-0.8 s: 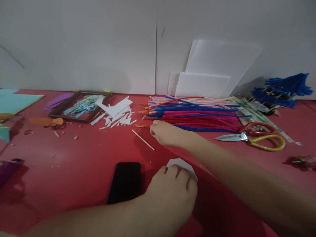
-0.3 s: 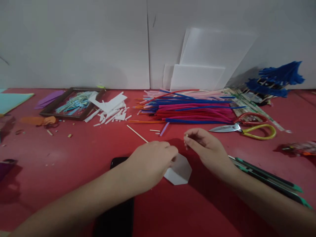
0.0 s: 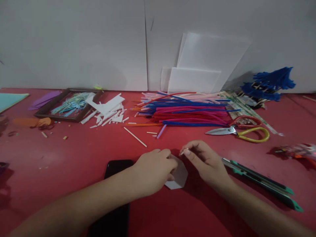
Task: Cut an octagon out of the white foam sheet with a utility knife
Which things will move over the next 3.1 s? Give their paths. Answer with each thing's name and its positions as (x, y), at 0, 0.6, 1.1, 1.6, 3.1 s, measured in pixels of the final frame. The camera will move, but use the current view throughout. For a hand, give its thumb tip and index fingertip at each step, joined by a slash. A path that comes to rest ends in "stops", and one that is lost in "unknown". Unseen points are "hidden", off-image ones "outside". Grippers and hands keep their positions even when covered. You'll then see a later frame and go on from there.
short wooden stick piece: (182, 153) (180, 156) (191, 154) (191, 162) (190, 171)
white foam octagon: (175, 173) (175, 173) (175, 173) (175, 176) (180, 181)
left hand: (170, 176)/(168, 175) (120, 114)/(116, 108) (149, 135)/(142, 129) (174, 199)/(178, 172) (183, 204)/(185, 190)
right hand: (182, 149)/(185, 152) (181, 151)/(183, 154) (190, 148)/(190, 153) (190, 162)/(191, 162) (195, 170)/(187, 173)

